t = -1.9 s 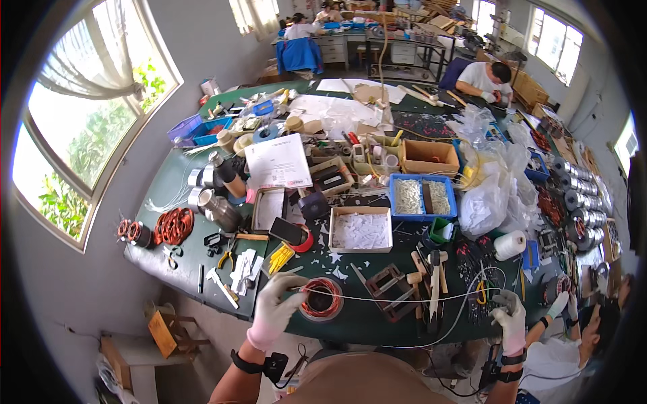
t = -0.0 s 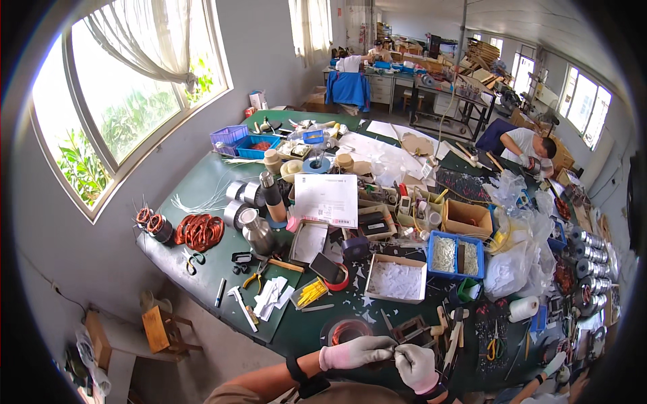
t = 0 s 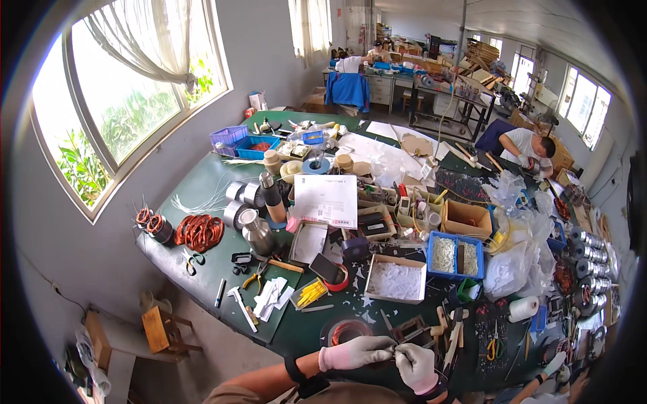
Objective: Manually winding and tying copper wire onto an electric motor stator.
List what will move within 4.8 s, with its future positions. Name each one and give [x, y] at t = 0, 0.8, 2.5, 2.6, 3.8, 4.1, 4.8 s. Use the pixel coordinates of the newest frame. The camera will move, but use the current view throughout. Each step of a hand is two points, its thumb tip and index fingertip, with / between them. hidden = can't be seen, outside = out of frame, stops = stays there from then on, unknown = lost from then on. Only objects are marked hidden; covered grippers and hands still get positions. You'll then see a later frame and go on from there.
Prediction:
white lacing string: [393, 350] [387, 366] [444, 361] [434, 359] [426, 366] [422, 372] [394, 383]
dark round turntable base: [334, 331] [334, 331] [334, 331] [334, 331] [334, 331] [334, 331] [347, 340]
left hand: [391, 357]/[395, 351] [380, 357]/[379, 346] [127, 343]/[122, 338] [117, 336]/[113, 331] [298, 395]/[297, 397] [295, 365]/[295, 366] [343, 321]/[339, 313]
right hand: [397, 354]/[397, 351] [391, 357]/[387, 349] [559, 317]/[561, 308] [556, 315]/[558, 305] [391, 364]/[386, 367] [392, 362]/[388, 361] [384, 387]/[382, 380]

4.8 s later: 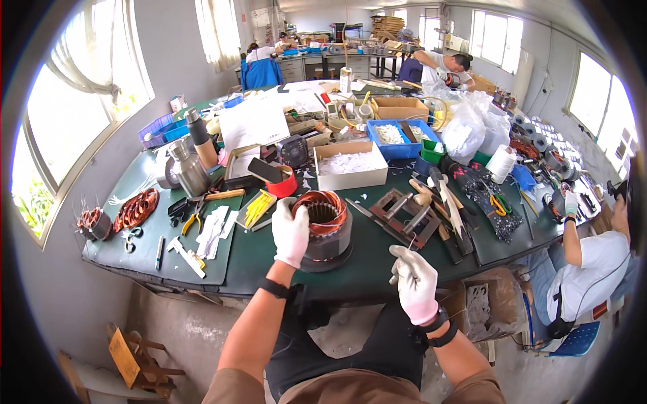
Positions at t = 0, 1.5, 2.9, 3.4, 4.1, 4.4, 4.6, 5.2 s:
motor stator with copper windings: [322, 224] [312, 217] stops
white lacing string: [411, 244] [395, 246] [330, 264] [363, 320] [336, 314] [326, 290] [326, 294] [330, 288]
left hand: [302, 206]/[295, 202] [294, 202]/[287, 191] [295, 297]/[304, 283] [280, 267]/[289, 263] [315, 249]/[308, 251] [317, 253]/[314, 256] [309, 262]/[306, 264] [299, 260]/[306, 258]
right hand: [401, 261]/[392, 248] [335, 242]/[334, 237] [321, 304]/[319, 284] [455, 321]/[454, 320] outside outside [374, 327]/[361, 318] [326, 336]/[321, 325]

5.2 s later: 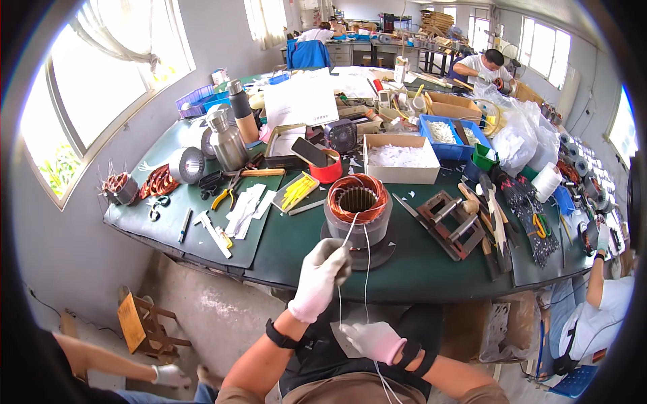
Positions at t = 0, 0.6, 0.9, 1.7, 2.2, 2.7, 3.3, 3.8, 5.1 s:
white lacing string: [365, 288] [343, 298] [350, 238] [357, 242] [360, 242] [357, 241] [357, 241] [362, 247] [368, 259]
left hand: [339, 255]/[346, 254] [338, 250]/[344, 249] [341, 255]/[347, 255] [346, 253]/[349, 257] [354, 259]/[359, 255] [352, 259]/[358, 257] [352, 260]/[356, 260] [357, 265]/[362, 262] [367, 311]/[364, 306]
right hand: [349, 336]/[346, 324] [360, 314]/[361, 302] [363, 255]/[365, 261] [376, 270]/[369, 265] [370, 262]/[363, 260] [367, 262]/[360, 263] [361, 259]/[362, 251] [368, 265]/[360, 269] [371, 285]/[363, 293]

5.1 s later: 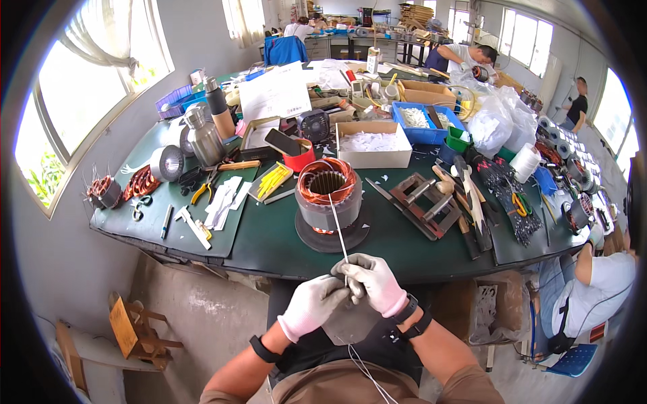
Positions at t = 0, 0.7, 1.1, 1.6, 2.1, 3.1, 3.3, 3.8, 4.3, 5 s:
white lacing string: [341, 240] [351, 260] [341, 252] [354, 248] [355, 241] [345, 267] [357, 277] [338, 246] [351, 237] [342, 246]
left hand: [344, 293]/[341, 288] [330, 220]/[330, 205] [331, 219]/[332, 207] [344, 222]/[343, 204] [332, 220]/[328, 207] [319, 221]/[326, 207] [310, 207]/[313, 166] [330, 219]/[328, 191] [330, 217]/[333, 199] [313, 216]/[320, 198]
right hand: [345, 266]/[338, 274] [365, 288]/[375, 260] [331, 182]/[323, 182] [361, 230]/[351, 244] [436, 394]/[416, 367] [337, 229]/[343, 229] [334, 218]/[346, 184] [361, 250]/[359, 248] [397, 244]/[386, 234] [403, 286]/[401, 277]

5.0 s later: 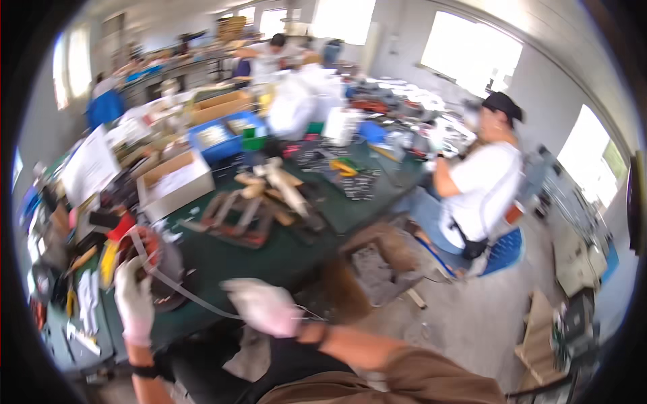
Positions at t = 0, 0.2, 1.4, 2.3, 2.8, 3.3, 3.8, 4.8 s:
white lacing string: [187, 295] [179, 310] [150, 241] [157, 311] [166, 279] [173, 302] [172, 309] [231, 285]
left hand: [144, 281]/[139, 262] [140, 279]/[132, 258] [143, 286]/[136, 271] [158, 279]/[147, 266] [153, 280]/[144, 259] [159, 281]/[158, 265] [148, 276]/[121, 230] [153, 276]/[150, 263]
right hand: [262, 302]/[257, 294] [241, 342]/[229, 337] [136, 286]/[140, 282] [177, 321]/[165, 307] [177, 289]/[174, 278] [126, 222]/[121, 201] [142, 257]/[137, 247] [335, 333]/[330, 332]

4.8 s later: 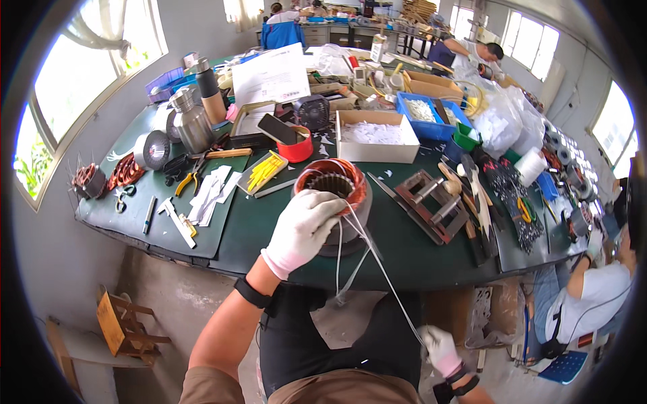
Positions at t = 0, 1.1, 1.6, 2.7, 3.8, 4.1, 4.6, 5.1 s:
white lacing string: [376, 258] [380, 289] [343, 271] [346, 257] [359, 236] [377, 253] [383, 272] [392, 290]
right hand: [434, 352]/[428, 348] [442, 321]/[441, 308] [343, 184]/[328, 204] [351, 243]/[352, 231] [381, 246]/[382, 224] [454, 314]/[429, 310] [463, 342]/[462, 338] [441, 364]/[438, 363]

